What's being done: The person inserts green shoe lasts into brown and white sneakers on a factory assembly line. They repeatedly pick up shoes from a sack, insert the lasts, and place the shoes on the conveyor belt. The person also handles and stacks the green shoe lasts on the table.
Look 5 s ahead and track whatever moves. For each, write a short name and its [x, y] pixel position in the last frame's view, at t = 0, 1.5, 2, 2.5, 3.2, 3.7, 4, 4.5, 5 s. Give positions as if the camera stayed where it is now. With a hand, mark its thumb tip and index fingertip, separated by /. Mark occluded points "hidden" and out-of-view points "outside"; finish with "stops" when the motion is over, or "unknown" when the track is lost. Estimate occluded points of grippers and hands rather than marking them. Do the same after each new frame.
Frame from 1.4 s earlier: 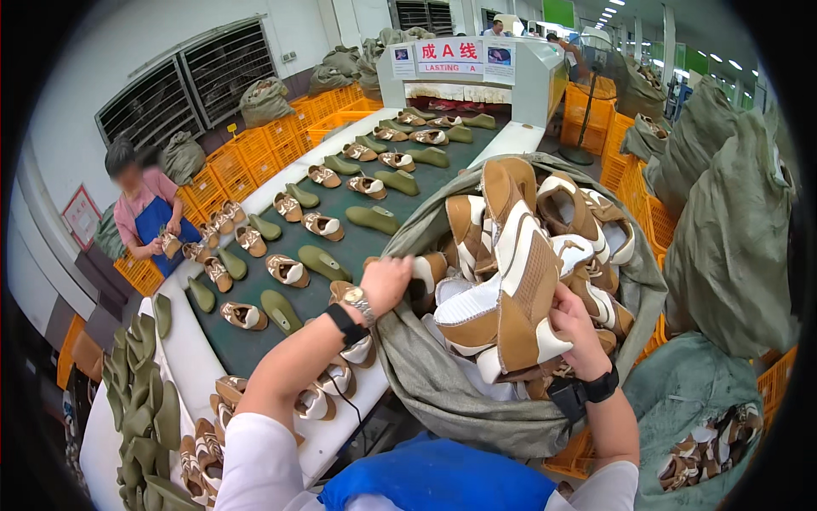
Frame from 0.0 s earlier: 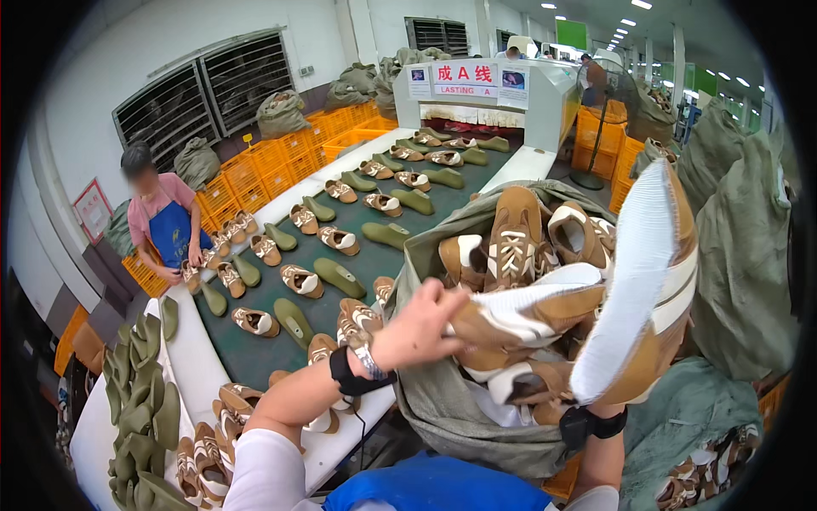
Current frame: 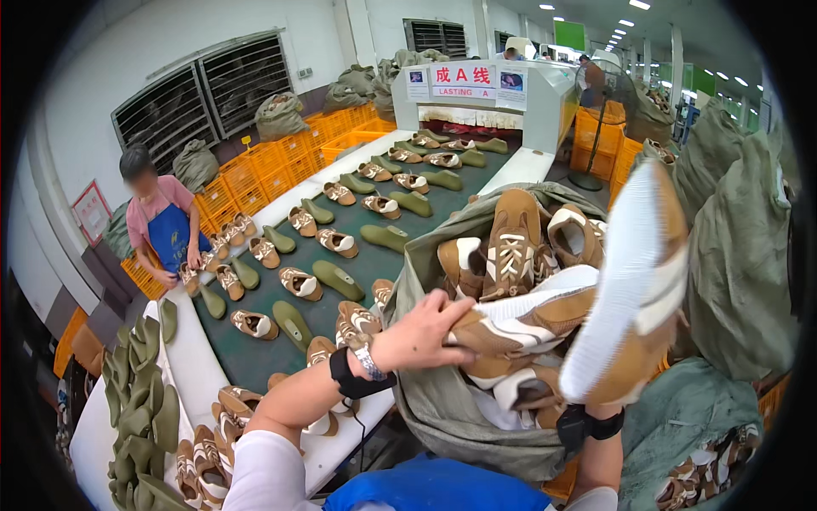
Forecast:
brown and white sneaker: [628, 287] [558, 272] [533, 284] [322, 321] [213, 374] [172, 390] [157, 349] [177, 360] [177, 360]
brown and white sneaker: [523, 317] [393, 226] [354, 238] [215, 330] [197, 390] [157, 404] [142, 359] [154, 330] [154, 330]
left hand: [467, 360]/[471, 304] [338, 276]/[364, 251] [361, 336]/[348, 323] [233, 406]/[227, 377] [208, 395]/[211, 395] [151, 405]/[155, 402] [148, 366]/[146, 358] [191, 468]/[185, 449] [189, 503]/[169, 501]
right hand: [600, 339]/[594, 315] [563, 321]/[561, 291] [554, 347]/[556, 315] [329, 383]/[322, 347] [308, 433]/[307, 416] [330, 429]/[326, 418] [344, 452]/[341, 439] [269, 467]/[265, 456] [231, 508]/[224, 503]

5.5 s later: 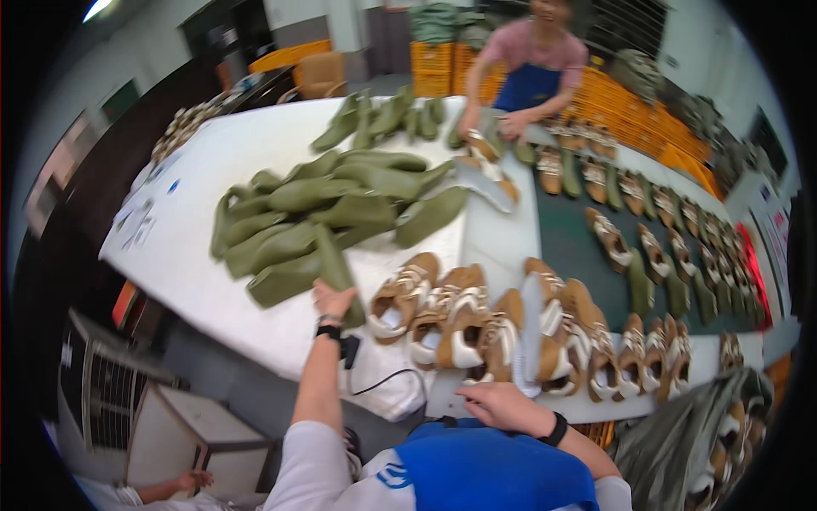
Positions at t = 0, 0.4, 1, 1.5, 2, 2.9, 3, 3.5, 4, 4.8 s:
green shoe last: [336, 271] [422, 290] [612, 248] [599, 268] [615, 275] [589, 272] [588, 261] [485, 180] stops
green shoe last: [430, 216] [430, 216] [430, 216] [430, 216] [430, 216] [430, 216] [430, 216] [430, 216] [429, 210] [560, 218]
brown and white sneaker: [585, 326] [585, 326] [585, 326] [585, 326] [572, 331] [536, 315] [521, 312] [486, 271] [591, 257] [658, 376]
left hand: [354, 290]/[317, 281] [386, 310]/[416, 287] [569, 371]/[582, 334] [562, 368]/[575, 335] [557, 352]/[563, 322] [516, 331]/[498, 298] [502, 333]/[481, 300] [477, 306]/[441, 272] [414, 222]/[407, 217] [548, 204]/[534, 209]
right hand: [469, 408]/[461, 395] [515, 364]/[494, 349] [615, 260]/[622, 258] [590, 294]/[599, 284] [541, 368]/[561, 330] [593, 284]/[603, 286] [600, 263]/[599, 274] [500, 207]/[499, 205] [604, 271]/[592, 254] [650, 399]/[650, 379]

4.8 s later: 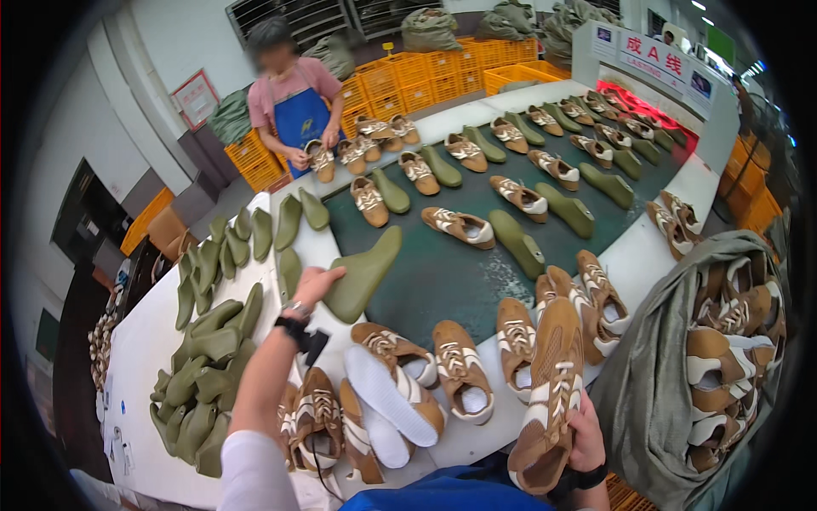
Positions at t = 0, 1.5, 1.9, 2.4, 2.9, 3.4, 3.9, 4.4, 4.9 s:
green shoe last: [364, 272] [451, 276] stops
brown and white sneaker: [550, 393] [381, 397] [375, 397] [360, 389] [410, 272] [410, 261] stops
brown and white sneaker: [394, 353] [394, 353] [394, 353] [394, 353] [394, 353] [394, 353] [394, 353] [398, 355] [436, 406]
left hand: [340, 271]/[334, 282] [383, 425]/[351, 390] [381, 431]/[355, 397] [371, 397]/[352, 363] [430, 446]/[420, 407] [418, 441]/[408, 410] [396, 436]/[374, 412] [395, 441]/[382, 419] [333, 435]/[313, 413]
right hand: [564, 413]/[561, 378] [424, 413]/[402, 404] [416, 417]/[404, 416] [405, 449]/[395, 426] [418, 289]/[418, 275] [427, 319]/[419, 313] [416, 411]/[421, 372] [413, 386]/[415, 381] [456, 421]/[454, 416]

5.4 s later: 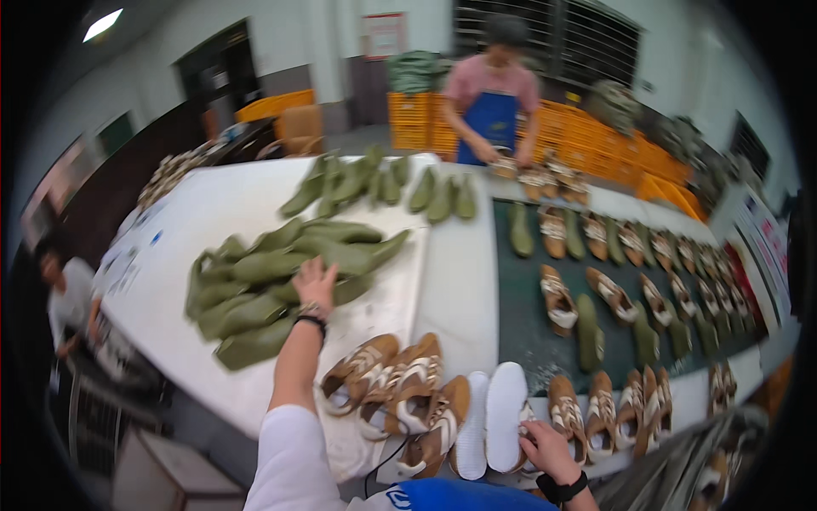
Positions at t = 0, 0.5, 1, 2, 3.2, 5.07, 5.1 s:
green shoe last: [332, 259] [352, 276] [547, 292] [634, 358] stops
brown and white sneaker: [530, 432] [524, 435] [523, 432] [533, 389] [541, 399] [613, 336] [613, 336]
left hand: [326, 293]/[333, 267] [337, 285]/[328, 246] [531, 315]/[550, 290] [526, 415]/[506, 366] [518, 437]/[533, 436] [452, 445]/[467, 434] [458, 448]/[474, 437]
right hand: [521, 443]/[523, 428] [507, 439]/[517, 427] [530, 469]/[531, 454] [516, 453]/[531, 429] [571, 433]/[581, 428] [665, 492]/[678, 481] outside/[691, 503]

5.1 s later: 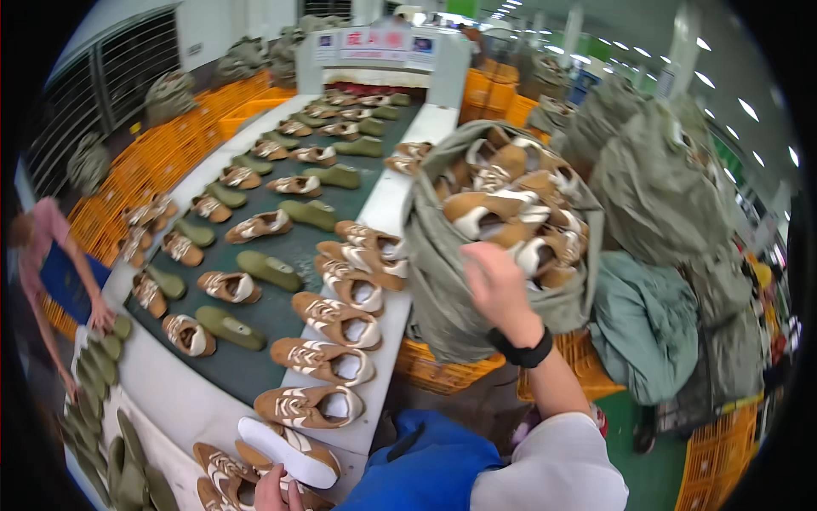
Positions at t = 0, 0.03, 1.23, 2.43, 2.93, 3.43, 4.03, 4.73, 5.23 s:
brown and white sneaker: hidden hidden [498, 295] [531, 240] [514, 230] [494, 232] [499, 352] [477, 361] [477, 367]
brown and white sneaker: hidden hidden hidden hidden hidden hidden [521, 313] [500, 300] [528, 291]
left hand: [290, 486]/[280, 470] [292, 483]/[283, 467] [483, 314]/[476, 302] [495, 220]/[484, 204] [508, 212]/[509, 205] [479, 188]/[486, 190] [504, 356]/[495, 329] [460, 376]/[454, 360] [461, 379]/[451, 363]
right hand: [454, 281]/[449, 264] [498, 266]/[498, 247] [519, 317]/[522, 296] [568, 276]/[531, 277] [539, 280]/[505, 285] [519, 281]/[489, 290] [535, 344]/[536, 338] [513, 325]/[511, 297] [563, 281]/[554, 270]

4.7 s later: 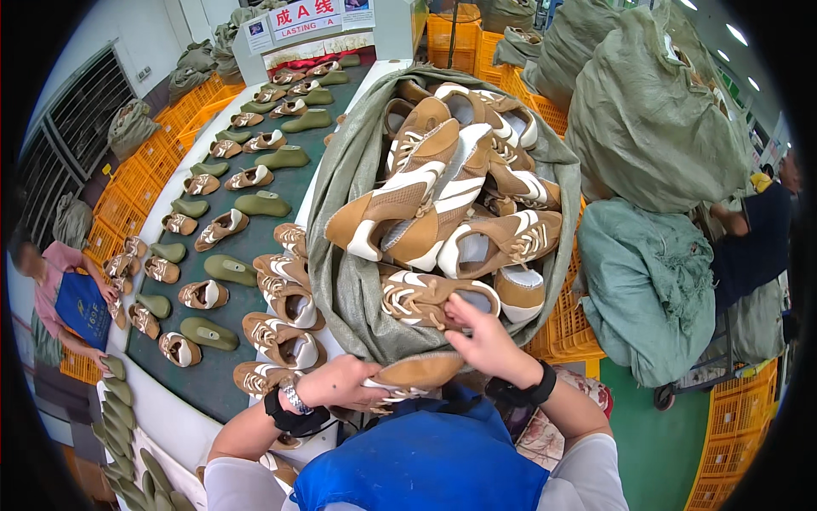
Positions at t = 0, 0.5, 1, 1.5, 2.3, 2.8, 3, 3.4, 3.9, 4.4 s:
brown and white sneaker: [408, 378] [410, 384] [341, 299] [288, 330] [383, 345] [412, 268] [397, 270] [363, 236] [311, 283] [389, 392]
brown and white sneaker: [437, 299] [456, 298] [451, 254] [291, 288] hidden hidden hidden hidden [360, 267] [398, 348]
brown and white sneaker: [500, 243] [500, 243] [500, 243] [500, 243] [500, 243] [500, 243] [500, 243] [500, 243] [500, 243] [493, 303]
brown and white sneaker: [520, 290] [520, 290] [520, 290] [520, 290] [496, 285] [495, 308] [495, 308] [495, 308] [495, 308] hidden
gray-green woven sack of sneakers: [443, 224] [443, 224] [443, 224] [443, 224] [443, 224] [460, 230] [444, 231] [446, 234] [456, 236] [456, 236]
left hand: [385, 398]/[383, 377] [388, 400]/[381, 380] [315, 312]/[327, 290] [271, 350]/[266, 317] [367, 379]/[366, 323] [403, 270]/[404, 241] [382, 272]/[383, 247] [344, 229]/[352, 220] [288, 294]/[297, 263] [362, 419]/[374, 367]
right hand: [447, 335]/[445, 298] [498, 287]/[485, 271] [524, 301]/[524, 264] [464, 354]/[474, 346] [504, 280]/[511, 266] [540, 292]/[577, 272] [521, 298]/[518, 291] [471, 267]/[461, 265] [572, 319]/[603, 294] [467, 341]/[455, 316]

